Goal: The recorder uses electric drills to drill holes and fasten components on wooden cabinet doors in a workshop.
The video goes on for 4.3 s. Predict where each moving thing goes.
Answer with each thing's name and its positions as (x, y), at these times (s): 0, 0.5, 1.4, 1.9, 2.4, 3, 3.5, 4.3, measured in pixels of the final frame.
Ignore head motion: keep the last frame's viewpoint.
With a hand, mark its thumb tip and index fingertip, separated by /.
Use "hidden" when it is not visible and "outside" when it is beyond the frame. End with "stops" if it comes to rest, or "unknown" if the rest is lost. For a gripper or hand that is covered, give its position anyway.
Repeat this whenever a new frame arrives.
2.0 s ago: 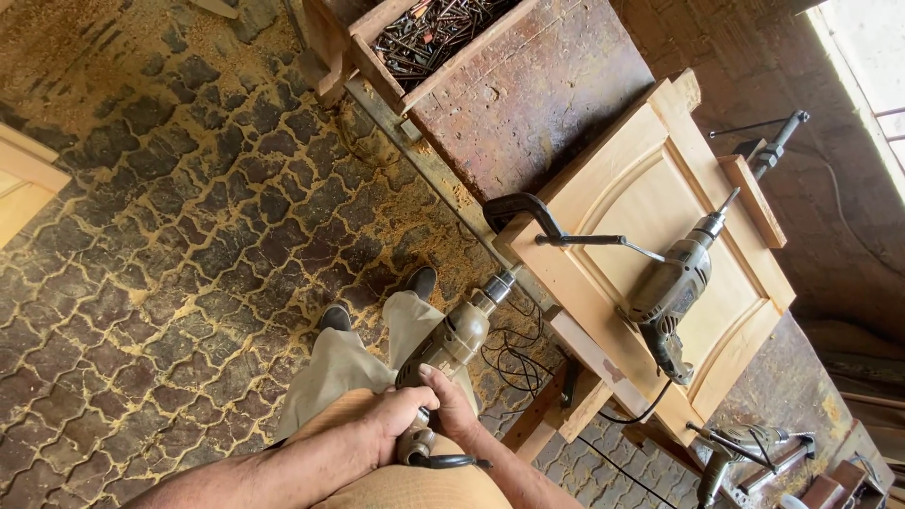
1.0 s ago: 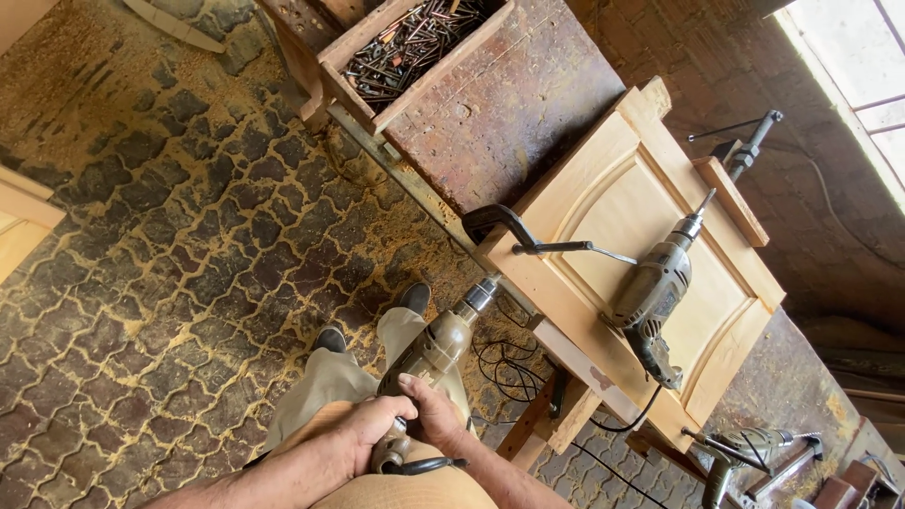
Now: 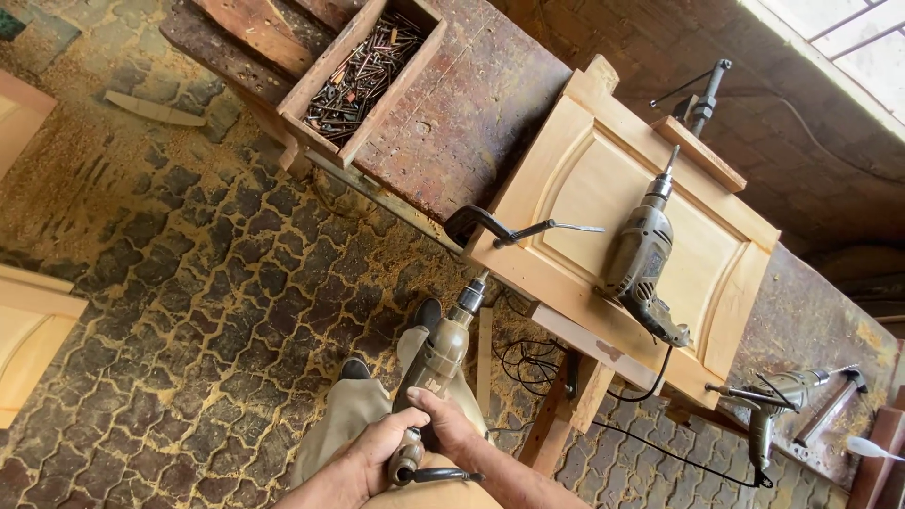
left hand: (423, 414)/(419, 432) (426, 418)/(428, 429) (421, 432)/(419, 449) (425, 417)/(417, 440) (426, 421)/(422, 438) (420, 435)/(416, 453) (421, 426)/(418, 444) (423, 427)/(417, 444)

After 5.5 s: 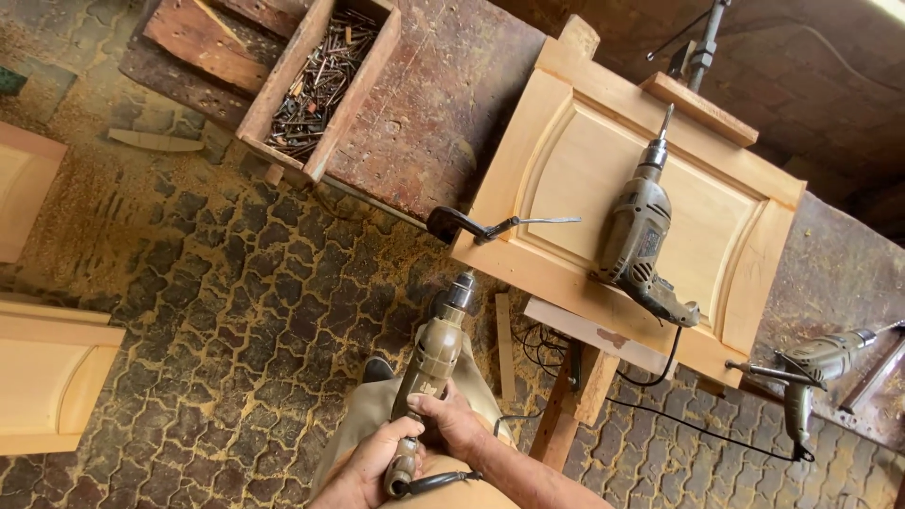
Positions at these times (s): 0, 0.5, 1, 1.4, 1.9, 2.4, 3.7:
tan electric drill with short bit: (433, 363) (434, 364) (430, 363) (429, 359) (431, 363) (428, 363) (367, 282)
left hand: (417, 424)/(418, 435) (420, 424)/(419, 435) (414, 431)/(412, 445) (412, 420)/(413, 437) (415, 427)/(416, 442) (414, 430)/(413, 439) (350, 353)/(349, 355)
right hand: (413, 398)/(418, 377) (413, 399)/(419, 380) (411, 402)/(417, 377) (412, 397)/(421, 377) (413, 401)/(419, 381) (413, 401)/(418, 380) (404, 357)/(411, 320)

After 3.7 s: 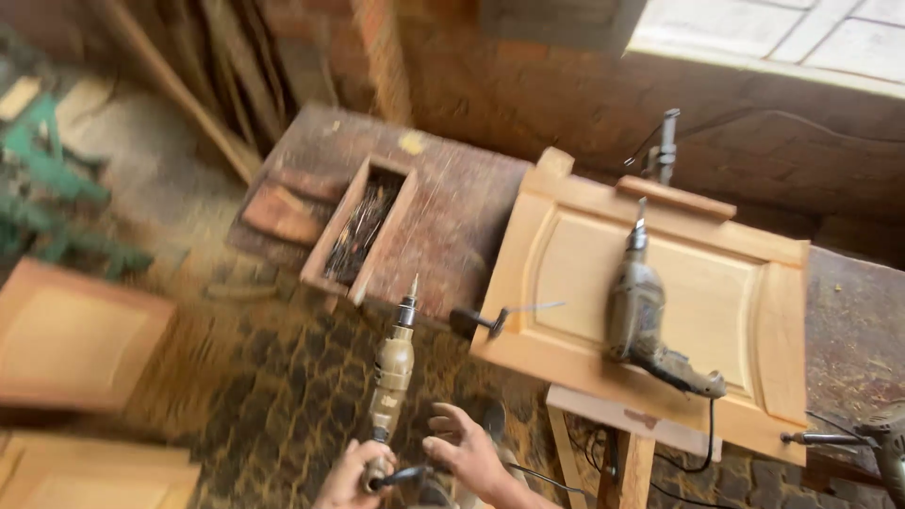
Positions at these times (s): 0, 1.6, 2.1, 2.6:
olive electric drill with long bit: (885, 438) (825, 405) (805, 414) outside
right hand: (426, 445)/(432, 409) (794, 415)/(842, 434) (784, 404)/(818, 417) outside

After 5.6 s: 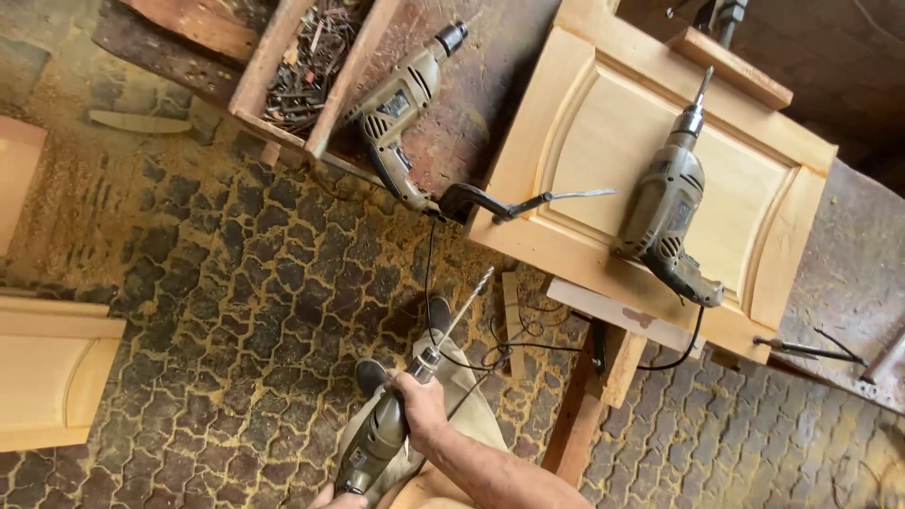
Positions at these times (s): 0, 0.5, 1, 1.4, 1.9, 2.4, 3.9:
olive electric drill with long bit: (382, 431) (382, 429) (395, 418) (416, 403) (420, 400) (424, 394) (432, 389)
right hand: (395, 374)/(391, 377) (395, 366)/(393, 372) (403, 356)/(405, 361) (417, 346)/(418, 348) (420, 343)/(421, 343) (425, 336)/(428, 338) (432, 337)/(434, 337)

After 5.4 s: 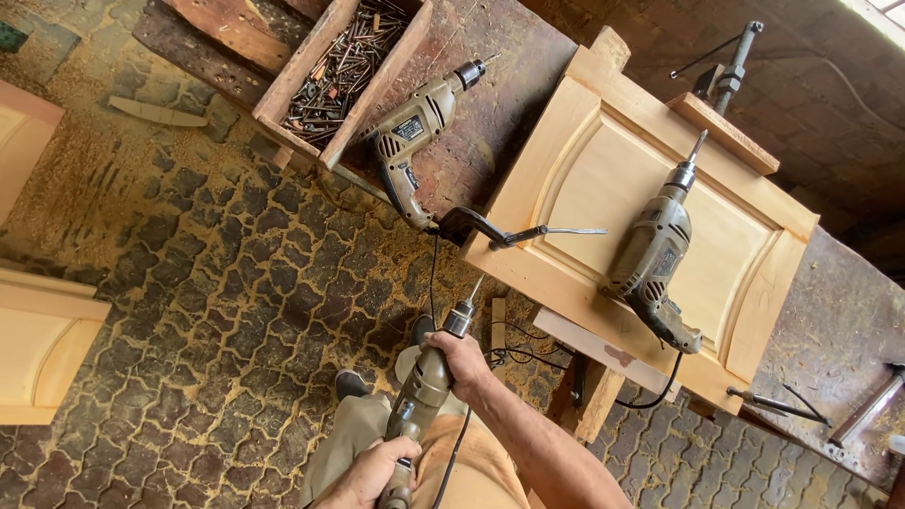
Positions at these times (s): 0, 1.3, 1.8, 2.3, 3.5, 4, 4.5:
olive electric drill with long bit: (423, 392) (423, 402) (363, 453) (351, 308) (209, 61) (243, 63) (243, 63)
right hand: (429, 338)/(428, 340) (433, 342)/(434, 345) (376, 402)/(382, 399) (401, 324)/(406, 306) (412, 307)/(415, 307) (427, 312)/(434, 317) (651, 218)/(685, 225)

